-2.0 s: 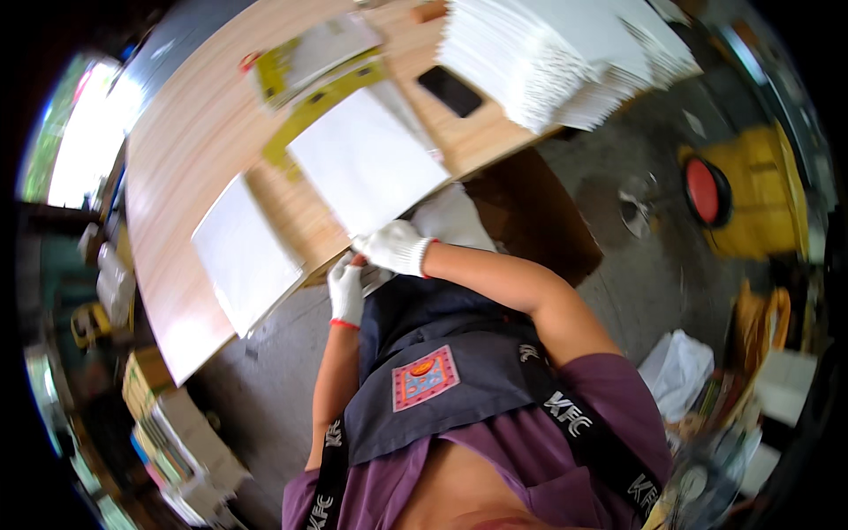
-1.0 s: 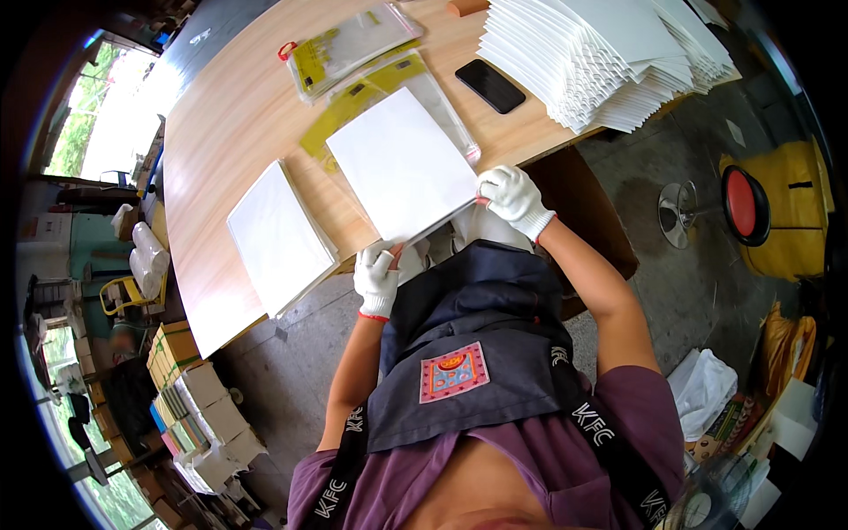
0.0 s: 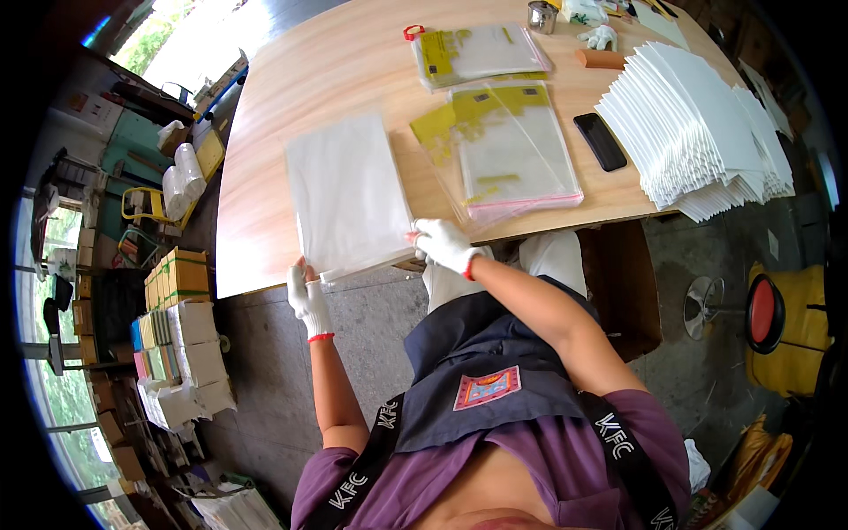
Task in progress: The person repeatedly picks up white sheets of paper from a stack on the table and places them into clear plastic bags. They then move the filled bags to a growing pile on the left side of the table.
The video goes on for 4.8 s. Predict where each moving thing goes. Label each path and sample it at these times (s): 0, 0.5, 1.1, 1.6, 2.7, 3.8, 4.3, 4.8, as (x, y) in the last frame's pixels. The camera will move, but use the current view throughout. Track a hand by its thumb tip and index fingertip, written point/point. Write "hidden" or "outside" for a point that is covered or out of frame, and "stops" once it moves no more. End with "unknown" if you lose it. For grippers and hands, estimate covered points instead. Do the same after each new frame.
white paper sheet: hidden (716, 102) (723, 110) (722, 139) (580, 234) (574, 230) (547, 249) (526, 196)
clear plastic bag: (510, 146) (510, 146) (510, 146) (516, 149) (501, 145) (511, 165) (480, 178) (521, 192)
left hand: (309, 268)/(305, 259) (321, 269)/(301, 262) (444, 217)/(447, 193) (493, 203)/(495, 188) (456, 192)/(462, 184) (495, 202)/(472, 181) (520, 235)/(516, 219) (523, 275)/(528, 266)
right hand: (408, 236)/(413, 244) (670, 160)/(664, 157) (718, 162)/(719, 155) (740, 200)/(739, 209) (631, 266)/(617, 255) (607, 273)/(595, 276) (590, 286)/(578, 286) (561, 261)/(550, 254)

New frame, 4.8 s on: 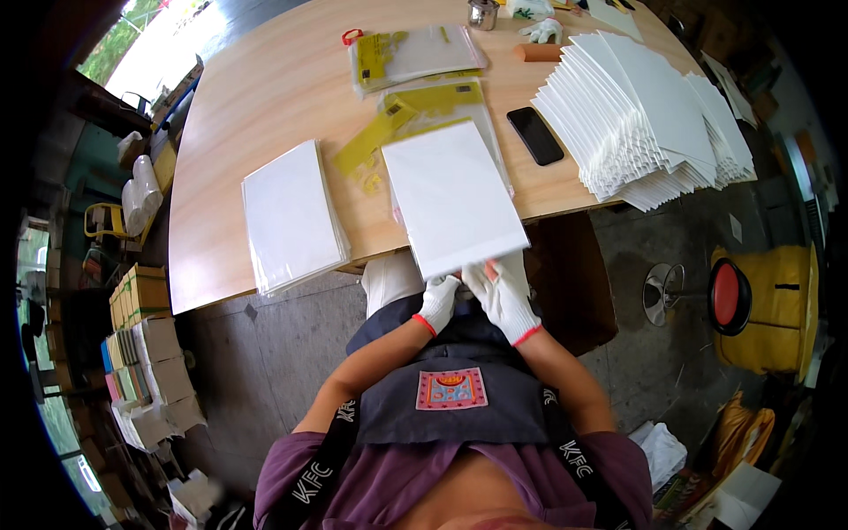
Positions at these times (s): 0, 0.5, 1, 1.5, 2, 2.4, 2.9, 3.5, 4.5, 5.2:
white paper sheet: (453, 197) (446, 182) (436, 188) (443, 188) (432, 200) (402, 194) (288, 214) stops
clear plastic bag: (450, 193) (447, 182) (439, 188) (444, 188) (433, 200) (401, 194) (287, 214) stops
white paper sheet: hidden hidden hidden hidden hidden (614, 93) (614, 93) (614, 93) (614, 93) (672, 137)
thin adhesive liner strip: hidden (418, 262) (509, 225) hidden hidden hidden hidden hidden hidden hidden
thin white paper offcut: hidden hidden hidden hidden hidden hidden hidden hidden (679, 223) (642, 264)
left hand: (458, 276)/(463, 267) (403, 268)/(408, 267) (394, 267)/(395, 269) (412, 271)/(414, 259) (389, 272)/(383, 262) (356, 270)/(353, 257) (267, 286)/(257, 272) (264, 277)/(244, 264) (399, 225)/(402, 204) (398, 213)/(409, 191)
right hand: (494, 261)/(483, 254) (424, 272)/(424, 266) (544, 226)/(543, 225) (540, 266)/(538, 252) (499, 245)/(507, 251) (471, 255)/(471, 262) (353, 249)/(362, 251) (670, 147)/(675, 144) (687, 233)/(693, 224) (697, 178)/(678, 178)

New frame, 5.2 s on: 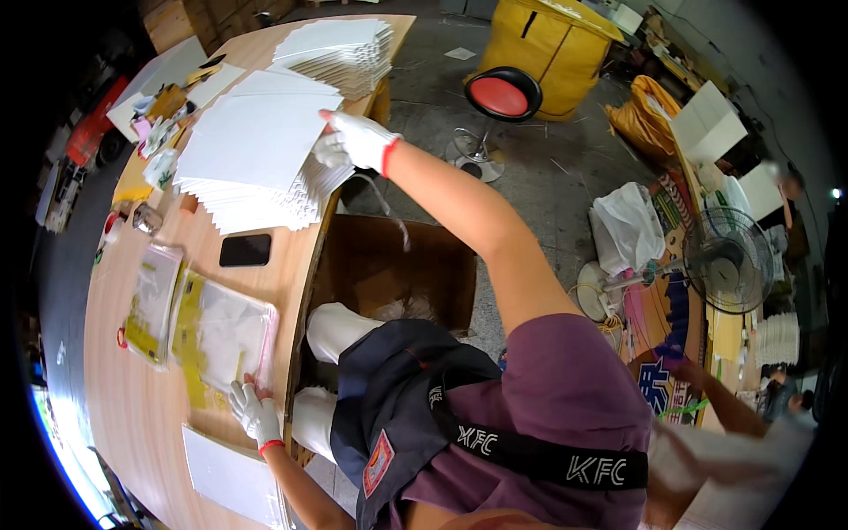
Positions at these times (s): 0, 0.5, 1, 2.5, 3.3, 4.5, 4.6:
white paper sheet: (265, 139) (219, 189) (301, 348) (240, 356) (246, 359) (239, 392) (232, 410)
clear plastic bag: (225, 338) (230, 333) (218, 342) (243, 352) (247, 359) (240, 391) (232, 410)
left hand: (261, 397)/(247, 379) (263, 389)/(254, 387) (268, 404)/(256, 392) (319, 377)/(318, 370) (308, 417)/(313, 415) (280, 451)/(274, 445) (278, 470)/(269, 465)
right hand: (324, 116)/(326, 130) (282, 152)/(276, 157) (351, 281)/(342, 282) (317, 357)/(311, 364) (330, 273)/(329, 281) (312, 351)/(316, 353) (306, 369)/(308, 371)

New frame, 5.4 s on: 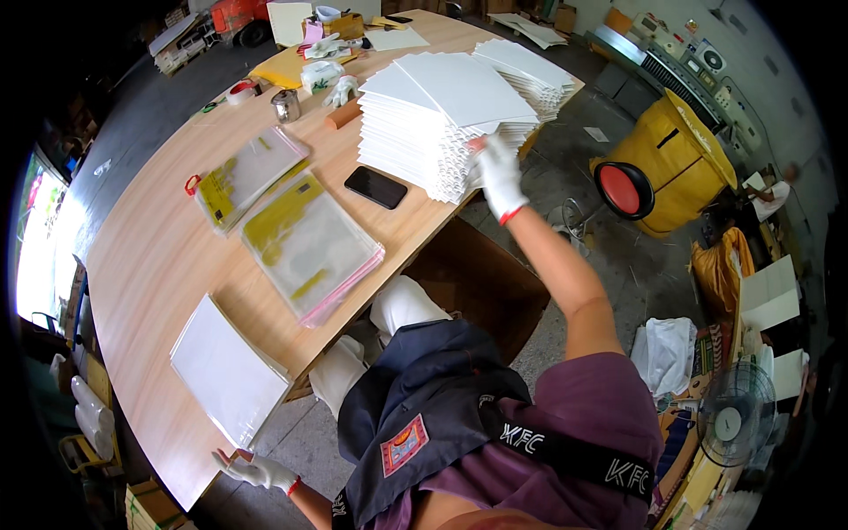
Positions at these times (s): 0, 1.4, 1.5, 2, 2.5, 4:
white paper sheet: (466, 87) (417, 302) (414, 291) (399, 287) (379, 298) (323, 273)
clear plastic bag: (311, 246) (309, 244) (307, 242) (306, 239) (318, 257) (323, 273)
left hand: (235, 453)/(227, 451) (295, 306)/(298, 291) (294, 303)/(297, 291) (309, 309)/(311, 284) (374, 306)/(371, 294) (335, 357)/(333, 355)
right hand: (473, 152)/(467, 150) (481, 273)/(466, 275) (482, 279)/(473, 281) (468, 286)/(461, 288) (440, 305)/(429, 310) (450, 286)/(452, 276)

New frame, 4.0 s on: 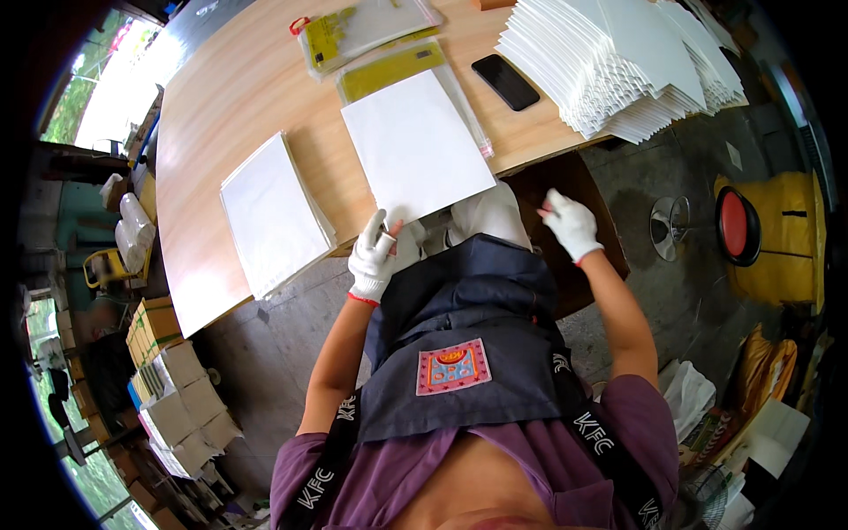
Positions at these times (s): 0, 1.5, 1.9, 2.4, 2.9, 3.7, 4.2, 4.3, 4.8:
white paper sheet: (417, 146) (271, 213) stops
clear plastic bag: (417, 146) (271, 213) stops
white paper sheet: (643, 46) (643, 46) (649, 38) (653, 18) (503, 224) (477, 200) (421, 152) (413, 144) (409, 144)
clear plastic bag: hidden (411, 117) (411, 117) (417, 112) (411, 111) (407, 111) (416, 144) stops
left hand: (394, 235)/(392, 232) (253, 303)/(235, 293) (286, 240)/(282, 226) (387, 181)/(390, 164) (366, 173)/(374, 157) (403, 182)/(365, 163) (446, 228)/(449, 220) (439, 224)/(446, 217) (390, 231)/(399, 236)
right hand: (543, 219)/(549, 210) (459, 161)/(452, 171) (694, 96)/(680, 95) (677, 68)/(668, 60) (572, 233)/(557, 227) (542, 245)/(529, 239) (487, 215)/(471, 210) (462, 221)/(445, 216) (405, 232)/(406, 225)

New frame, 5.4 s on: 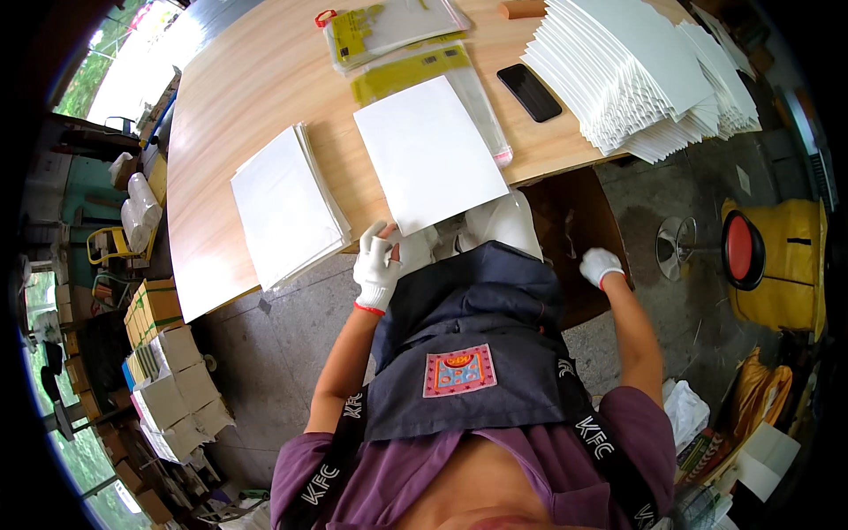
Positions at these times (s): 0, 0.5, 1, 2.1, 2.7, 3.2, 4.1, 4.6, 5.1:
white paper sheet: (429, 154) (420, 169) (305, 186) (281, 208) stops
clear plastic bag: (429, 154) (419, 168) (305, 186) (281, 208) stops
white paper sheet: (643, 46) (643, 46) (643, 46) (635, 38) (656, 88) (504, 216) (493, 241) (499, 193) (496, 201)
left hand: (391, 242)/(392, 235) (388, 243)/(380, 236) (272, 272)/(271, 260) (350, 166)/(358, 149) (446, 175)/(447, 159) (380, 167)/(386, 159) (389, 174)/(398, 160) (386, 165)/(397, 145) (419, 182)/(382, 166)
right hand: (582, 266)/(589, 258) (492, 205)/(502, 208) (385, 216)/(390, 219) (677, 108)/(670, 109) (689, 143)/(682, 141) (592, 234)/(562, 214) (570, 252)/(547, 239) (563, 238)/(557, 232) (549, 256)/(539, 256)

